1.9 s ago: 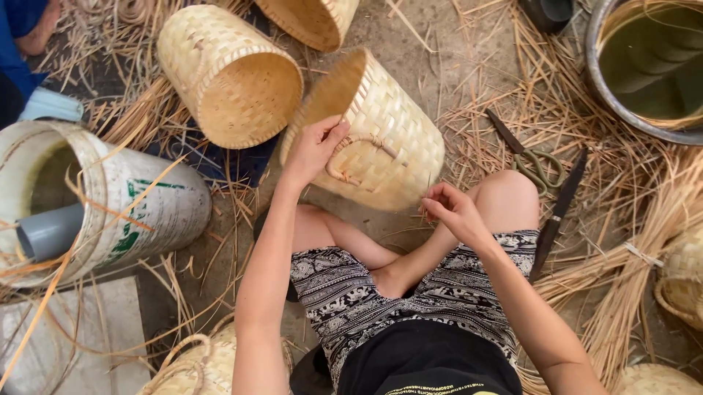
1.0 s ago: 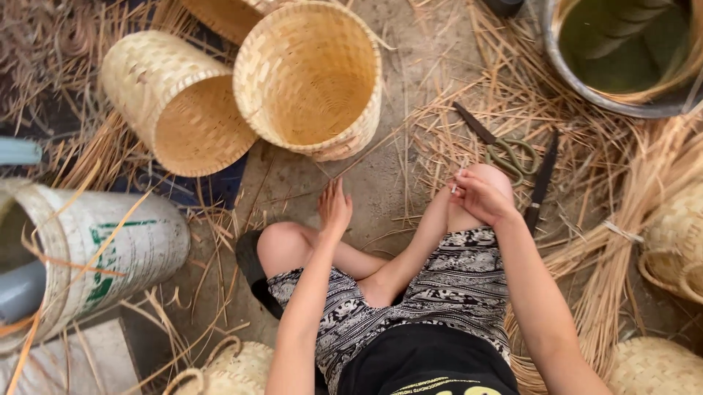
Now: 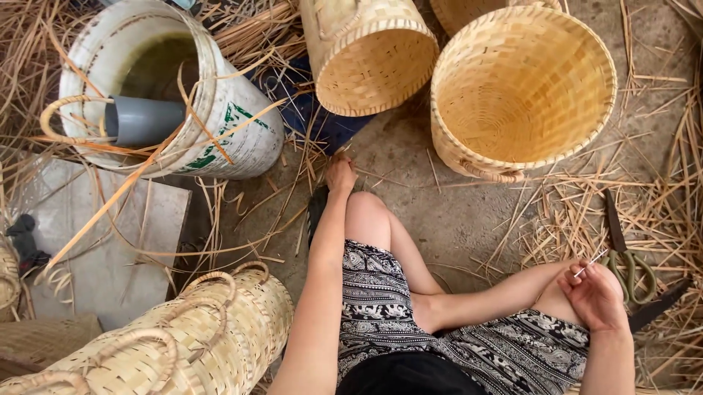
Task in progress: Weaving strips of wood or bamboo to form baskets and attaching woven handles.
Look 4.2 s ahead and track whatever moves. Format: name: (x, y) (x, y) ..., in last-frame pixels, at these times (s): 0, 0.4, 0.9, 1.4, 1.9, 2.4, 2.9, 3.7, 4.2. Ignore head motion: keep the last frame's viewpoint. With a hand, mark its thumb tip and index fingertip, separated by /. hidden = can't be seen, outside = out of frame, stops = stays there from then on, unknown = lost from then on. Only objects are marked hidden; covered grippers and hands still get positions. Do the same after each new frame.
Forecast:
long thin bamboo strip: hidden hidden hidden hidden outside outside (590, 229) (456, 214) (442, 229)
left hand: (350, 162)/(344, 159) (387, 167)/(379, 152) (504, 300)/(513, 275) (495, 294)/(502, 269) (496, 298)/(503, 271) (504, 297)/(510, 272) (473, 245)/(458, 212) (341, 189)/(351, 182) (350, 213)/(362, 206)
right hand: (589, 265)/(583, 267) (577, 272)/(575, 266) outside outside outside (689, 127)/(683, 132) (424, 195)/(430, 193) (483, 239)/(453, 248) (476, 227)/(454, 236)

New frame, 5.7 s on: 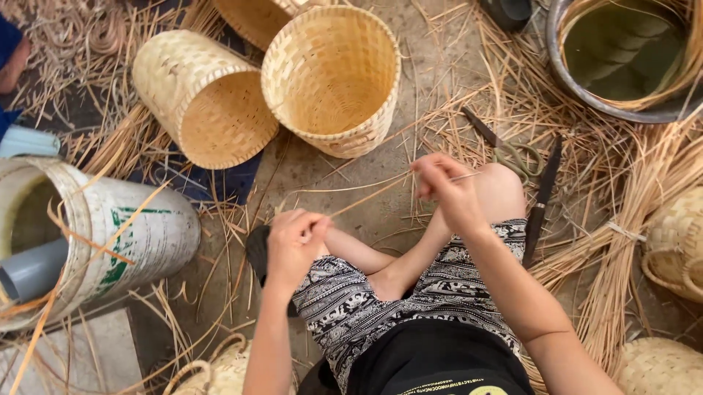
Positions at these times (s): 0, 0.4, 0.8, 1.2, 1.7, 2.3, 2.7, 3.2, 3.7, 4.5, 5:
long thin bamboo strip: (371, 196) (406, 174) (523, 125) (374, 185) (365, 174) (330, 159) (334, 168) (332, 172) (326, 171) (299, 177) (324, 176)
scissors with olive handles: (501, 146) (501, 146) (501, 146) (501, 146) (509, 137) (525, 141) (444, 207) (447, 199) (448, 203) (466, 108) (466, 108)
small metal lacing needle: (466, 176) (535, 156) (436, 184) (389, 197) hidden hidden hidden hidden hidden (393, 179) (377, 197)
left hand: (323, 222)/(323, 221) (288, 210)/(284, 208) (396, 207)/(401, 203) (364, 204)/(375, 201) (353, 206)/(362, 208) (372, 160)/(373, 157) (405, 163)/(403, 163) (406, 171)/(407, 170) (402, 174)/(406, 167) (339, 232)/(340, 226) (356, 218)/(363, 206)
right hand: (426, 166)/(415, 170) (499, 141)/(490, 143) (450, 143)/(447, 143) (388, 205)/(399, 200) (511, 165)/(536, 141) (517, 166)/(532, 170) (443, 231)/(447, 220) (443, 219)/(449, 219) (447, 215)/(452, 207) (394, 187)/(394, 181) (385, 178)/(379, 171)

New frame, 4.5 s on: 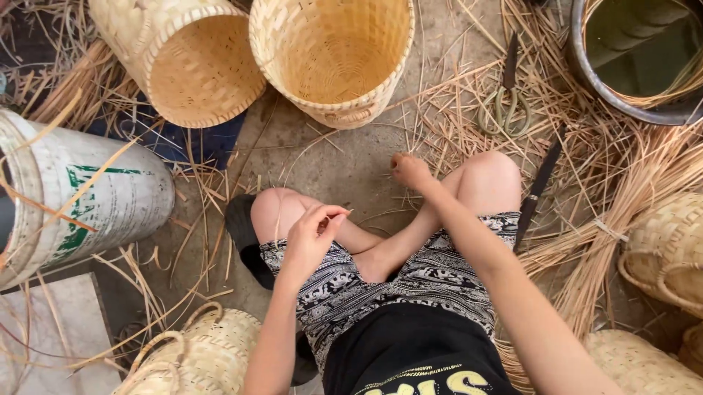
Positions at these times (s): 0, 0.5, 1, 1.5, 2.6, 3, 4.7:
long thin bamboo strip: (302, 154) (332, 157) (325, 162) (327, 161) (336, 159) (335, 159) hidden
small metal lacing needle: (395, 162) (386, 185) (388, 195) (391, 196) (400, 194) (408, 201) hidden
left hand: (342, 219)/(343, 212) (363, 207)/(372, 194) (373, 215)/(381, 205) (376, 217)/(383, 210) (382, 217)/(382, 209) (387, 226)/(390, 220) (279, 31)/outside
right hand: (396, 170)/(396, 164) (399, 165)/(392, 157) (404, 181)/(402, 172) (409, 182)/(406, 174) (403, 196)/(406, 183) (406, 207)/(409, 197) (633, 116)/(616, 115)

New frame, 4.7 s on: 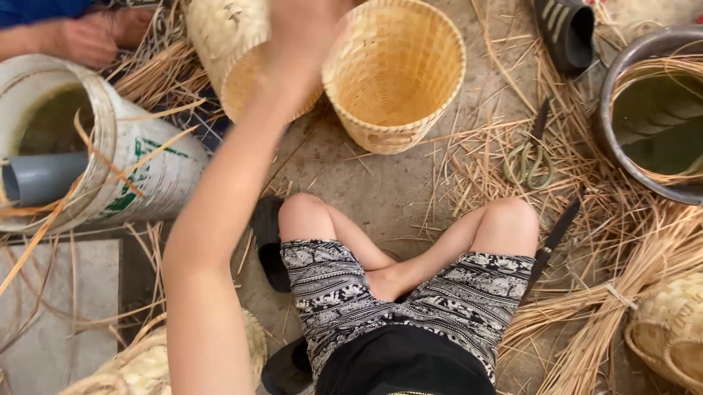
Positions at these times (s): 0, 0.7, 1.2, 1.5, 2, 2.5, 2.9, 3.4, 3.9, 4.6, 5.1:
woven bamboo basket with handle: (393, 75) (414, 135) (411, 164) (394, 187) (431, 150) (425, 165) (427, 166) (423, 177) (409, 194) (417, 194) (405, 187)
long thin bamboo strip: hidden (587, 133) (548, 100) (517, 120) (582, 121) (491, 134) (456, 128) (450, 129) (440, 142) (423, 132) (415, 240)
small metal lacing needle: hidden (509, 181) (470, 135) (438, 194) (471, 166) (431, 159) (414, 168) hidden hidden hidden hidden
left hand: (361, 47)/(367, 2) (367, 131)/(376, 124) (404, 230)/(399, 202) (373, 119)/(395, 123) (386, 157)/(393, 159) (384, 161)/(389, 159) (388, 160)/(393, 158) (401, 153)/(415, 155) (413, 191)/(418, 183) (414, 178)/(404, 170) (390, 142)/(389, 147)
right hand: (668, 182)/(651, 178) (525, 173)/(512, 169) (492, 122)/(484, 115) (464, 181)/(457, 173) (497, 162)/(485, 154) (446, 156)/(446, 149) (425, 175)/(419, 163) (459, 173)/(484, 146) (423, 207)/(427, 198) (402, 187)/(406, 174) (404, 192)/(402, 208)

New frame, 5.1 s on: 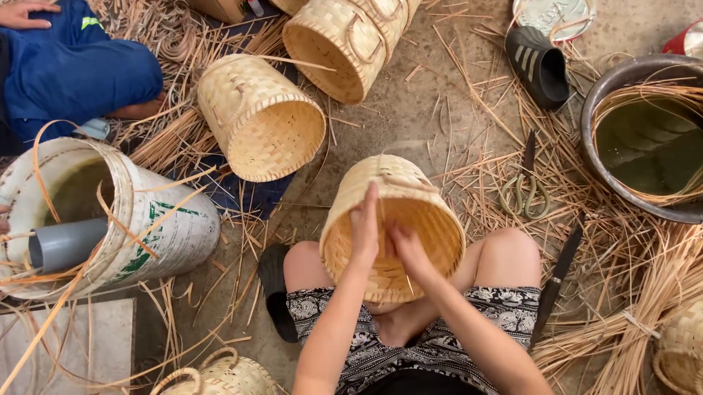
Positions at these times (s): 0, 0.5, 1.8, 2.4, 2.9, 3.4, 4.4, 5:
woven bamboo basket with handle: (392, 228) (369, 225) (411, 224) (407, 218) (406, 216) (404, 222) (407, 215) (404, 210)
long thin bamboo strip: (409, 280) (453, 303) (409, 343) (408, 345) (406, 341) (411, 334) (413, 342) (411, 332)
left hand: (371, 189)/(374, 192) (333, 172)/(339, 168) (363, 202)/(379, 199) stops
right hand: (393, 233)/(393, 249) (579, 394)/(569, 384) (426, 284)/(425, 278) (401, 217)/(403, 209) (403, 207)/(404, 201) (399, 187)/(413, 175) (402, 216)/(403, 208) (394, 218)/(397, 210)

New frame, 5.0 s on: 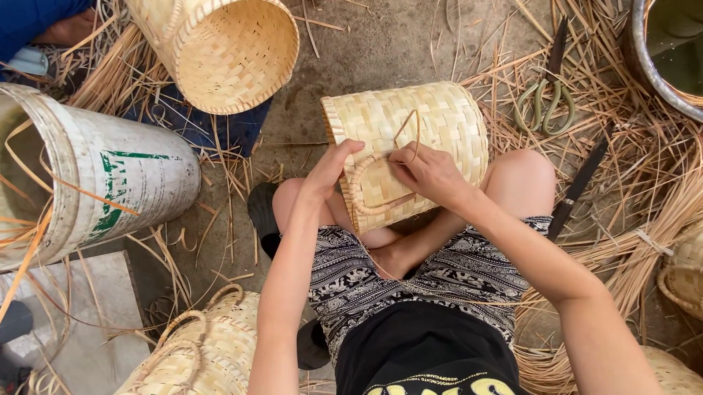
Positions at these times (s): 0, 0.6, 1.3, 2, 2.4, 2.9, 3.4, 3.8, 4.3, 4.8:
woven bamboo basket with handle: (404, 153) (405, 154) (391, 118) (391, 122) (380, 150) (399, 144) (402, 133) (403, 134) (403, 136) (403, 141)
long thin bamboo strip: (412, 290) (412, 293) (403, 277) (405, 302) (406, 315) (399, 312) (453, 352) (442, 294) (433, 313) (449, 252)
small metal lacing needle: (391, 159) (396, 161) hidden hidden hidden hidden (450, 156) (414, 101) (416, 104) hidden
left hand: (358, 143)/(369, 141) (361, 145)/(371, 146) (375, 180)/(385, 171) (374, 185)/(376, 161) (358, 110)/(377, 101) (382, 86)/(411, 79) (395, 42)/(388, 37) (395, 43)/(387, 40) (397, 49)/(391, 51) (391, 58)/(410, 60)
right hand: (392, 165)/(396, 156) (397, 167)/(405, 160) (399, 234)/(399, 218) (378, 239)/(379, 231) (584, 251)/(583, 241) (566, 295)/(555, 303) (466, 194)/(450, 196) (410, 116)/(407, 120) (413, 116)/(414, 115) (411, 113)/(416, 102)

